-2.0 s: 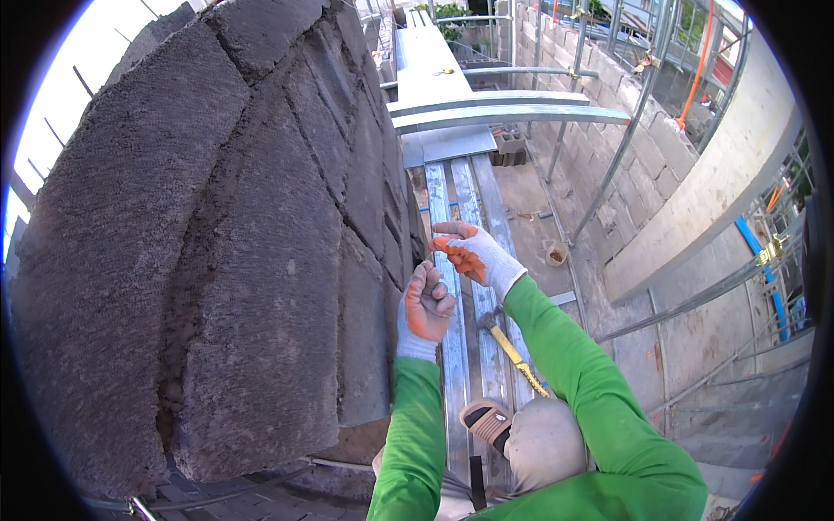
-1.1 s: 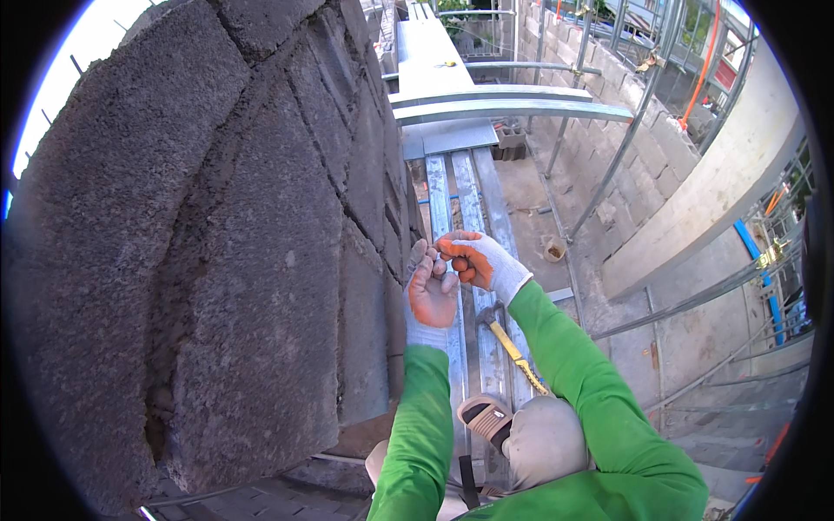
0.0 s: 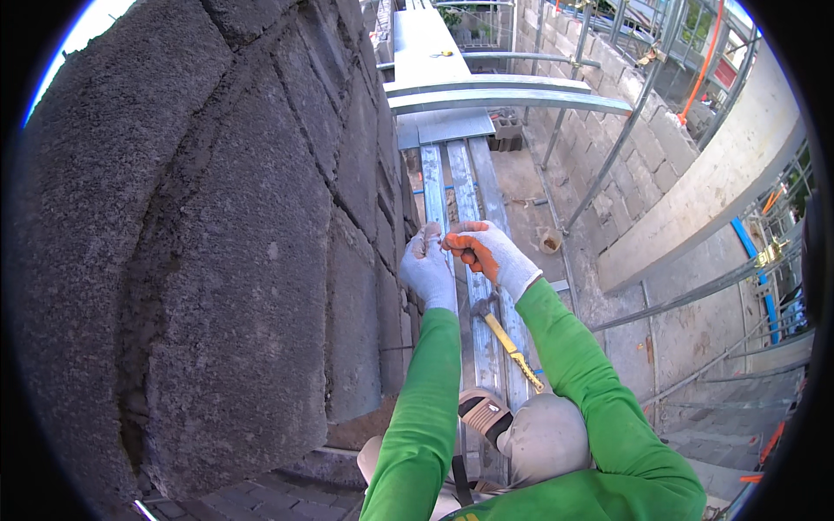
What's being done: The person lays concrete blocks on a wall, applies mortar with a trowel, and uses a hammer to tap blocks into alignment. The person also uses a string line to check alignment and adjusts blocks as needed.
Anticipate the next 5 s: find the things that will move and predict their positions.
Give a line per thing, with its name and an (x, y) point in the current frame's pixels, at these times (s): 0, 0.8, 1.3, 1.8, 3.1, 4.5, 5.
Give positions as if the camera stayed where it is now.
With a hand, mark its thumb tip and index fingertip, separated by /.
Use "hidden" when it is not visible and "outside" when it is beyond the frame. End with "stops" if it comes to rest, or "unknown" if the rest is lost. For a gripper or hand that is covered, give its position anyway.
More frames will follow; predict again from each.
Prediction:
thin white string line: (440, 244) (444, 244) (445, 241) (437, 252) (448, 268) (420, 310) (422, 309)
left hand: (430, 231)/(427, 225) (449, 250)/(440, 249) (441, 245)/(438, 245) (438, 255)/(440, 254) (434, 252)/(446, 236) (431, 301)/(418, 273) (420, 290)/(426, 276)
right hand: (451, 236)/(448, 242) (451, 242)/(453, 245) (452, 237)/(443, 223) (449, 253)/(439, 248) (458, 293)/(456, 289) (441, 333)/(423, 333) (442, 327)/(417, 330)

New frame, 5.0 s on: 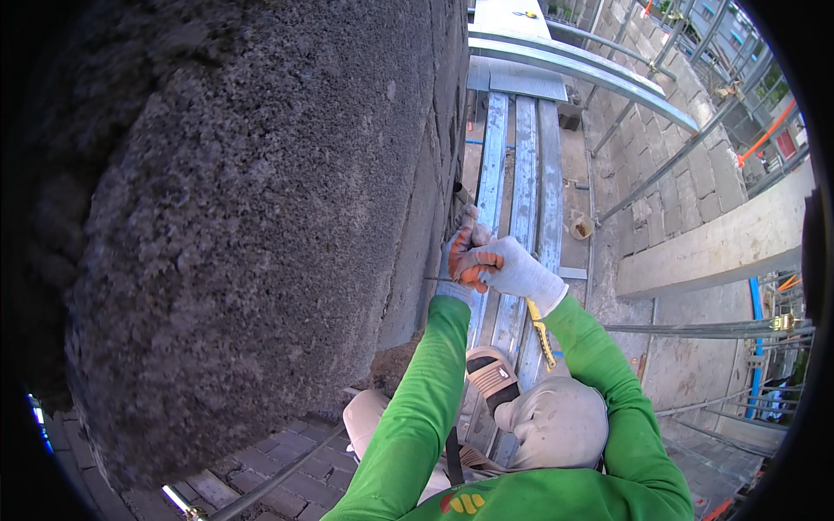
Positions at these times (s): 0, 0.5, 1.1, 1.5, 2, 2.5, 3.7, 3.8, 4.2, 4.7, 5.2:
thin white string line: (469, 247) (468, 247) (472, 247) (468, 243) (466, 242) (462, 245) (462, 222) (461, 225) (468, 256) (473, 275) (455, 250)
left hand: (468, 228)/(478, 216) (473, 239)/(475, 211) (467, 224)/(480, 214) (463, 227)/(470, 209) (458, 234)/(465, 213) (454, 230)/(460, 214) (447, 213)/(454, 198) (450, 220)/(457, 204) (450, 289)/(462, 275) (444, 280)/(455, 270) (451, 285)/(457, 267)
right hand: (490, 271)/(463, 267) (485, 271)/(461, 267) (489, 271)/(477, 270) (485, 270)/(483, 270) (479, 270)/(480, 276) (473, 273)/(459, 270) (474, 217)/(467, 206) (477, 216)/(466, 206) (483, 224)/(471, 220) (501, 277)/(487, 262) (462, 195)/(452, 200)

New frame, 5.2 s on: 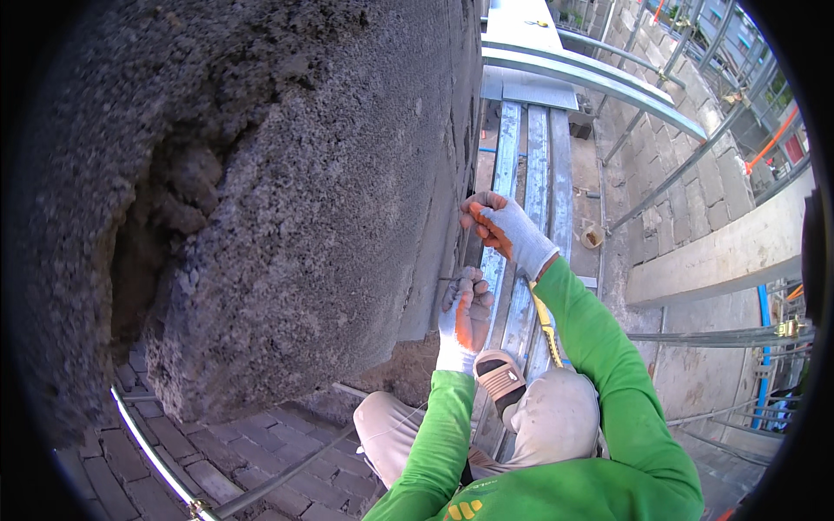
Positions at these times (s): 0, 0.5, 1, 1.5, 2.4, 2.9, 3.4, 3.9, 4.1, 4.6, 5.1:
claw hammer with yellow handle: (543, 314) (543, 314) (543, 314) hidden hidden (539, 300) (601, 255) (521, 349) (523, 348) (496, 344) (523, 347)
thin white string line: (468, 254) (468, 260) (469, 261) (455, 263) (462, 254) (462, 267) (463, 265) (457, 271) stops
left hand: (463, 287)/(469, 270) (464, 283)/(468, 273) (468, 285)/(469, 275) (441, 281)/(447, 273) (440, 280)/(444, 272) (440, 282)/(444, 275) (444, 277)/(446, 271) stops
right hand: (475, 202)/(465, 206) (467, 211)/(463, 217) (474, 220)/(468, 223) (468, 219)/(463, 222) (487, 218)/(490, 221) (536, 324)/(546, 308) (593, 259)/(587, 255) (520, 349)/(504, 357) (508, 349)/(492, 354) (495, 346)/(486, 352) (512, 344)/(494, 352)

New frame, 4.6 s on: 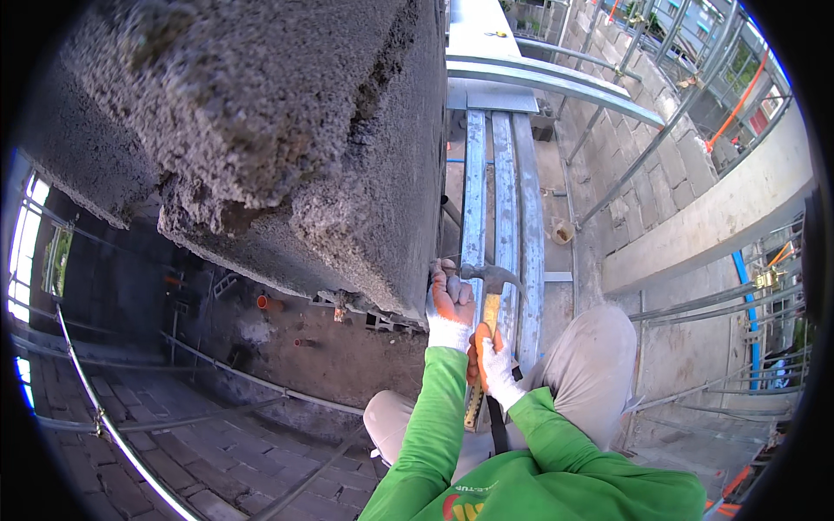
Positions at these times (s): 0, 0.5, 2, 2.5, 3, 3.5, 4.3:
claw hammer with yellow handle: (489, 319) (513, 317) (505, 322) (483, 322) (510, 318) (488, 319) (504, 291)
right hand: (485, 329)/(477, 337) (501, 325)/(485, 335) (503, 329)/(489, 335) (483, 335)/(473, 342) (491, 332)/(480, 332) (478, 332)/(478, 327) (487, 284)/(489, 290)

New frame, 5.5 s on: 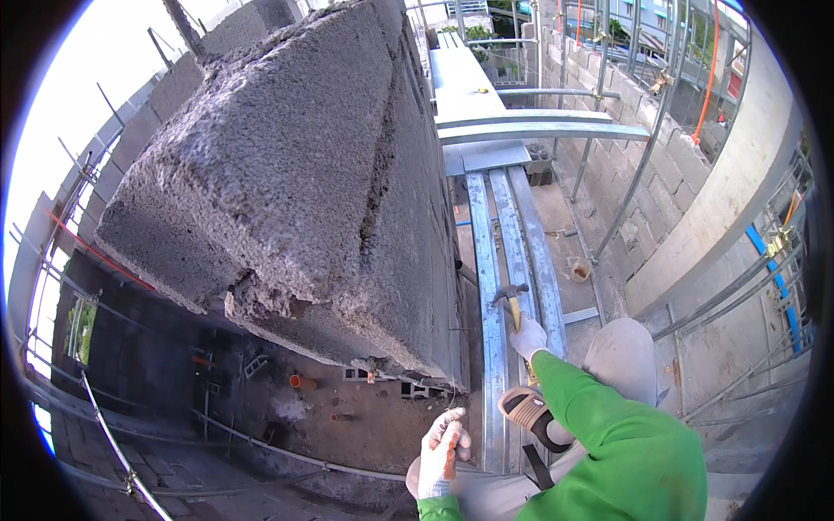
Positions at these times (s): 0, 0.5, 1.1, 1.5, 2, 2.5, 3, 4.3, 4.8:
thin white string line: (455, 401) (462, 403) (469, 391) (470, 390) (452, 463) hidden hidden hidden hidden
left hand: (458, 424)/(460, 413) (473, 439)/(479, 431) (482, 436)/(490, 428) (478, 436)/(483, 427) (467, 495)/(474, 484) (392, 520)/(399, 513) outside unknown
right hand: (516, 330)/(523, 318) (538, 338)/(537, 333) (453, 247)/(450, 256) (449, 246)/(450, 251) (489, 461)/(465, 454) (496, 476)/(492, 470) unknown

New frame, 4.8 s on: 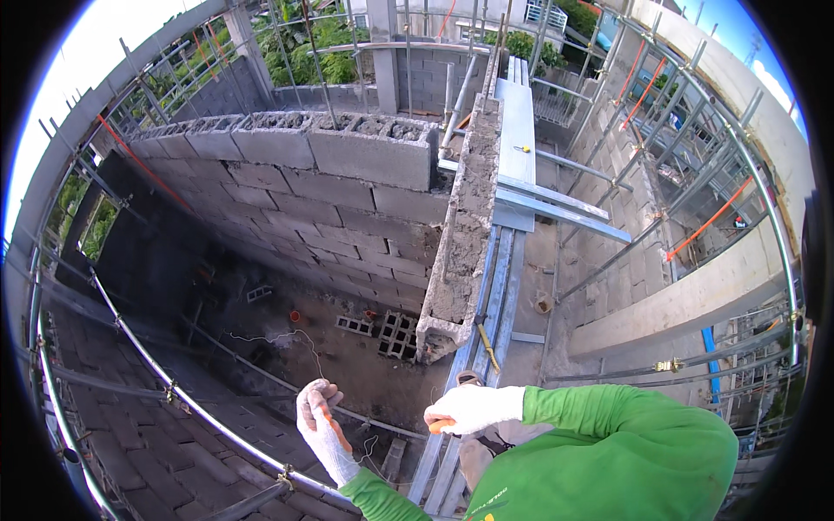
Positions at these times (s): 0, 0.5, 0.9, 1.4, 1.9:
thin white string line: (310, 349) (416, 461) (331, 326) (365, 399) (354, 274)
left hand: (314, 393)/(319, 382) (422, 435)/(427, 435) (303, 287)/(308, 283) (353, 313)/(359, 300) (302, 260)/(305, 202)
right hand: (439, 432)/(435, 422) (448, 422)/(435, 409) (534, 401)/(530, 388) (558, 422)/(553, 421) (548, 410)/(543, 409)

